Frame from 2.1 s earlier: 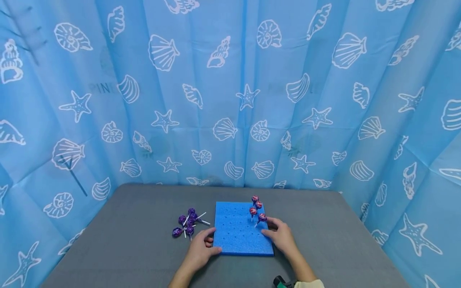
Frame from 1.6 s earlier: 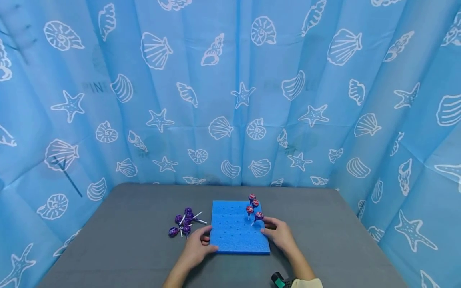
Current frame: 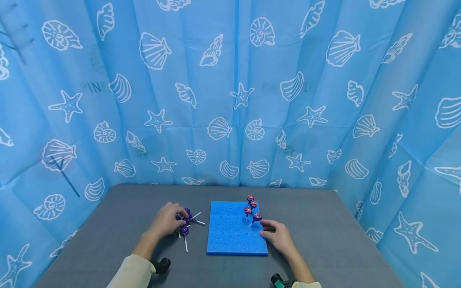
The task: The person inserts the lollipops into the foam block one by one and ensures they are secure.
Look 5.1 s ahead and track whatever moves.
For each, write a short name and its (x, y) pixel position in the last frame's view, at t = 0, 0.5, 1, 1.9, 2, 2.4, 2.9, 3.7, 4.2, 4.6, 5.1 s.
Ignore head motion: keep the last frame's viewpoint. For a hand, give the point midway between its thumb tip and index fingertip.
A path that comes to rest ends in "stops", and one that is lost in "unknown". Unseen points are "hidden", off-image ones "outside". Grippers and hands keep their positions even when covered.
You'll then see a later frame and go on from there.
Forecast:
purple wrapped lollipop: (184, 222) (185, 223) (186, 220) (201, 204) (201, 204) (208, 201) (217, 199) (229, 198) (236, 197) (239, 199) (241, 197)
left hand: (190, 221) (191, 223) (192, 220) (207, 204) (208, 203) (214, 199) (221, 199) (236, 198) (242, 197) stops

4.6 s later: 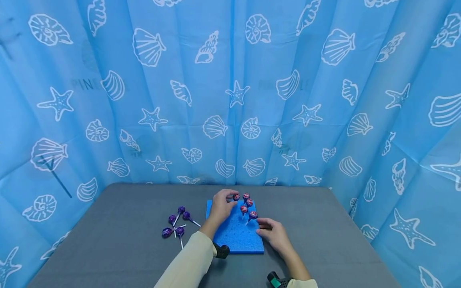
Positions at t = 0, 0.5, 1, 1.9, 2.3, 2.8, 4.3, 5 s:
purple wrapped lollipop: (186, 216) (186, 216) (186, 216) (186, 216) (186, 216) (186, 216) (192, 204) (199, 194)
left hand: (242, 198) (240, 197) (237, 198) (215, 203) (204, 208) (192, 215) (199, 204) (206, 194)

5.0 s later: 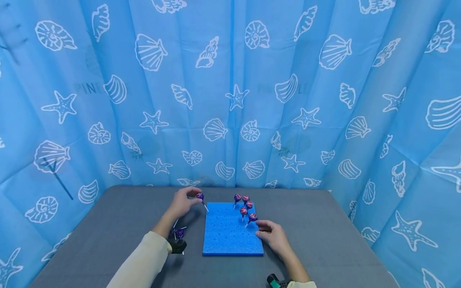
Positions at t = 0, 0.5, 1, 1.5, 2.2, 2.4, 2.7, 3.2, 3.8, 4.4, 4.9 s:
purple wrapped lollipop: (200, 196) (208, 197) (213, 198) (218, 200) stops
left hand: (206, 196) (213, 196) (219, 198) (224, 200) (225, 201) (225, 201) (222, 199) (212, 199) (196, 204) (189, 210) (188, 213)

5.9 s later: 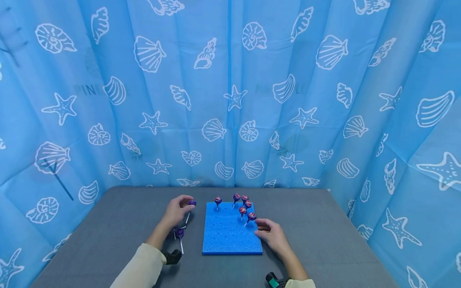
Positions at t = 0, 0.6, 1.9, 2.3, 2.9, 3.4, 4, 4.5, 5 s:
purple wrapped lollipop: (192, 203) (204, 216) (203, 223) (202, 225) (204, 212) (207, 206) (210, 209) stops
left hand: (198, 202) (205, 205) (205, 220) (208, 227) (212, 212) (215, 206) (218, 208) (220, 212) (220, 212)

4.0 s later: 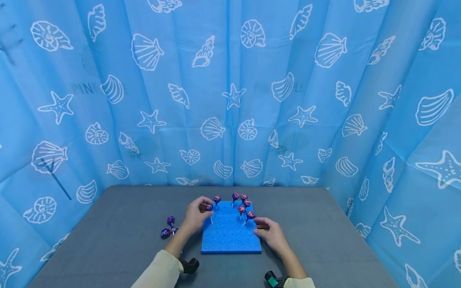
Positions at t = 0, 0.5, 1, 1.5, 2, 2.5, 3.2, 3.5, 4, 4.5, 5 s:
purple wrapped lollipop: (178, 231) (178, 231) (178, 231) (178, 231) (178, 231) (178, 231) (178, 231) (179, 231) (178, 228) (183, 216) (193, 212)
left hand: (216, 207) (218, 211) (219, 211) (218, 210) (207, 208) (195, 215) (187, 227) (187, 228) (187, 225) (190, 214) (200, 212)

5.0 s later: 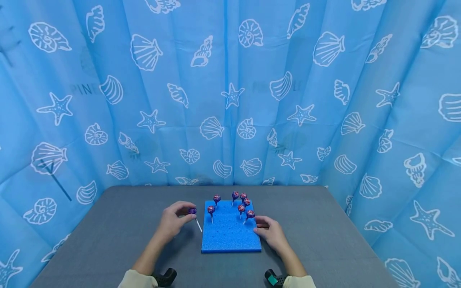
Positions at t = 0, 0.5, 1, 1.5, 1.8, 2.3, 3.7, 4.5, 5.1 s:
purple wrapped lollipop: (192, 211) (202, 216) (206, 220) (208, 221) (211, 223) (213, 224) stops
left hand: (199, 211) (209, 215) (213, 219) (216, 221) (218, 224) (221, 224) (206, 227) (186, 231) (176, 236)

